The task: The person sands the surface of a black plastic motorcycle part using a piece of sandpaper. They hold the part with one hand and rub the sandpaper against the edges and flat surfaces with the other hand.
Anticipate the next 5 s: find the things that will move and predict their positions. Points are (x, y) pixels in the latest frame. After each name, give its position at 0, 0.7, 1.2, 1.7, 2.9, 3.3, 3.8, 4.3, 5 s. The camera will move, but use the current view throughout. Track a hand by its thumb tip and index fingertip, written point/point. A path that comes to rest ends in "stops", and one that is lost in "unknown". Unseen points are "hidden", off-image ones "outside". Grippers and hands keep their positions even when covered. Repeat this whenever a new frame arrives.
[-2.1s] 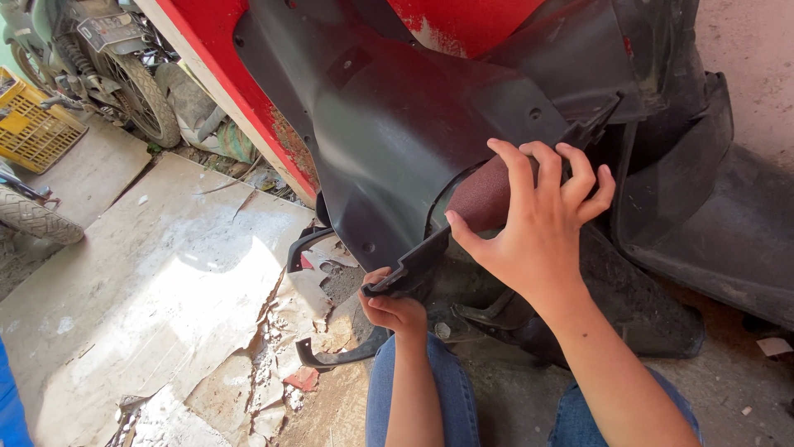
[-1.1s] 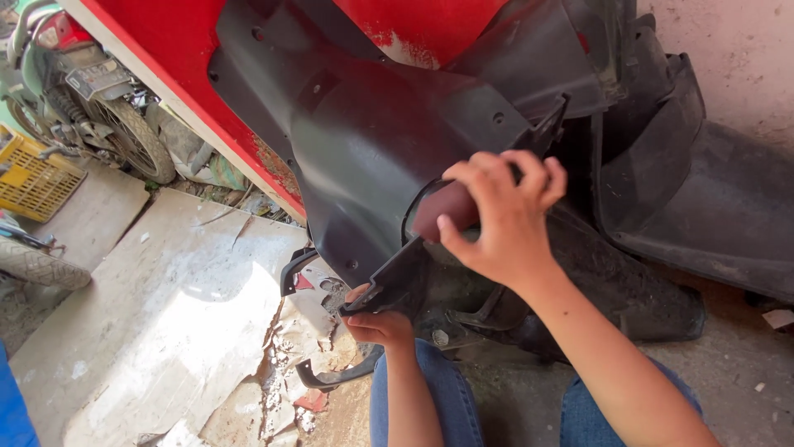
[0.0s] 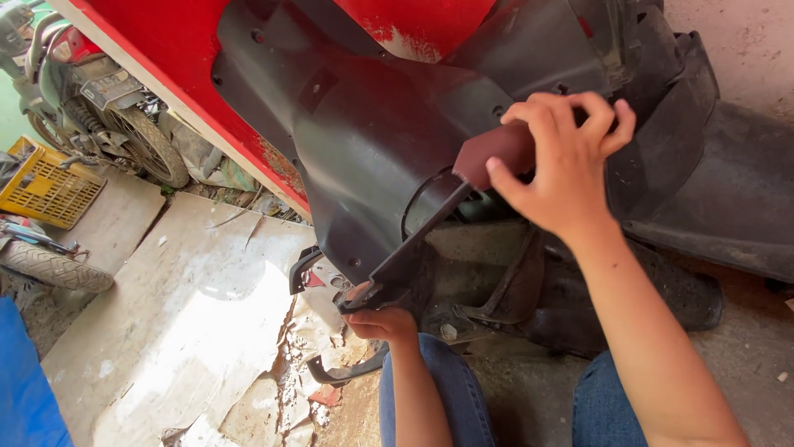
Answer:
reddish-brown sandpaper: (496, 153) (456, 200) (473, 180) (452, 201) (438, 215) (487, 169) (505, 155) (518, 143) (469, 193)
right hand: (491, 163)/(514, 130) (483, 202)/(461, 181) (496, 183)/(480, 165) (464, 208)/(454, 194) (450, 225)/(435, 209) (505, 179)/(488, 163) (516, 166)/(501, 148) (548, 139)/(536, 115) (498, 187)/(482, 169)

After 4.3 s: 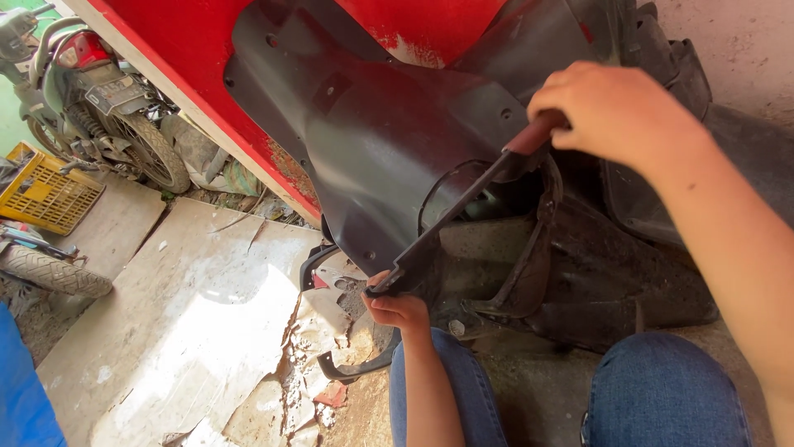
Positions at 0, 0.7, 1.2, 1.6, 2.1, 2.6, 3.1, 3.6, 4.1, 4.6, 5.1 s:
reddish-brown sandpaper: (533, 133) (487, 180) (501, 162) (535, 131) (521, 139) (547, 115) (551, 98) (533, 127) (533, 134) (537, 130) (571, 103)
black plastic motorcycle panel: (388, 145) (391, 144) (390, 142) (392, 144) (393, 145) (394, 145) (389, 137) (389, 129) (390, 136) (393, 132) (391, 128)
left hand: (371, 301)/(386, 281) (371, 297)/(386, 276) (373, 295)/(388, 273) (375, 294)/(390, 273) (373, 298)/(389, 273) (370, 298)/(387, 274) (361, 304)/(378, 278) (367, 297)/(384, 270) (368, 301)/(383, 272) (363, 301)/(382, 277) (356, 305)/(366, 279)
right hand: (562, 128)/(550, 107) (515, 174)/(499, 158) (530, 162)/(517, 145) (557, 140)/(540, 120) (544, 143)/(529, 125) (564, 123)/(547, 97) (540, 121)/(552, 97) (527, 153)/(550, 129) (508, 169)/(545, 133) (503, 173)/(541, 139) (529, 150)/(552, 120)

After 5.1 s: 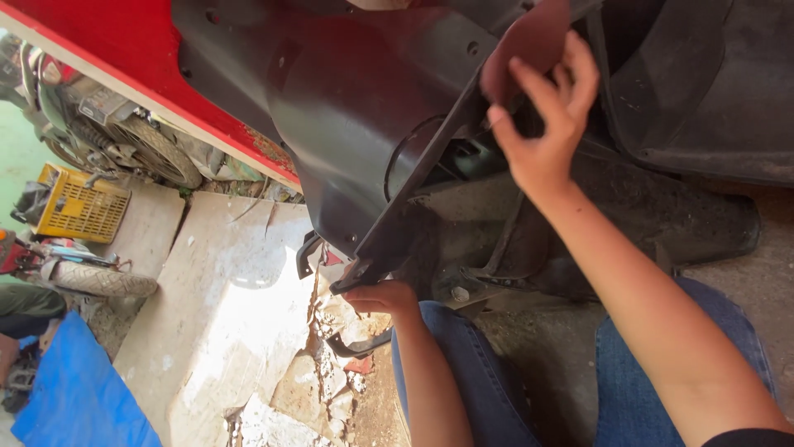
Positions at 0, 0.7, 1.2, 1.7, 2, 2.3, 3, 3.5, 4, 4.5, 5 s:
reddish-brown sandpaper: (526, 47) (546, 50) (487, 116) (526, 77) (525, 76) (525, 76) (442, 151) (463, 120) (421, 202) (400, 225) (384, 258)
left hand: (346, 297)/(355, 267) (339, 296)/(344, 273) (341, 299)/(348, 271) (344, 298)/(351, 273) (344, 299)/(353, 275) (344, 297)/(356, 274) (347, 294)/(354, 269) (355, 286)/(356, 263) (352, 282)/(367, 250) (350, 283)/(362, 252) (365, 274)/(362, 255)
right hand: (488, 111)/(507, 72) (505, 106)/(520, 78) (474, 156)/(488, 127) (494, 127)/(512, 101) (498, 116)/(520, 90) (496, 120)/(517, 93) (433, 192)/(440, 166) (437, 180)/(445, 157) (418, 231)/(420, 208) (404, 252)/(400, 227) (392, 276)/(390, 246)

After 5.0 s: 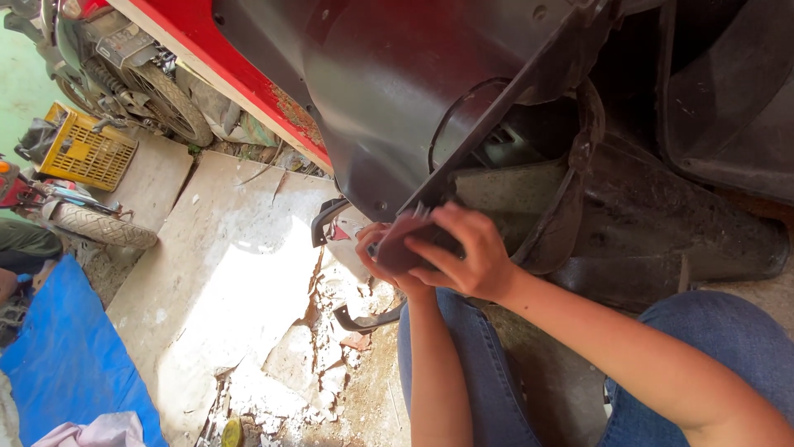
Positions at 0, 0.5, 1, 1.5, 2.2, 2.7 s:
reddish-brown sandpaper: (409, 241) (435, 210) (433, 232) (466, 192) (479, 171) (530, 59)
left hand: (386, 256)/(383, 236) (364, 259)/(383, 232) (355, 279)/(382, 232) (346, 282)/(375, 230) (339, 276)/(368, 228) (377, 208)/(380, 201)
right hand: (415, 260)/(418, 230) (436, 242)/(442, 213) (436, 255)/(448, 225) (439, 242)/(460, 212) (453, 215)/(478, 192) (523, 124)/(588, 40)

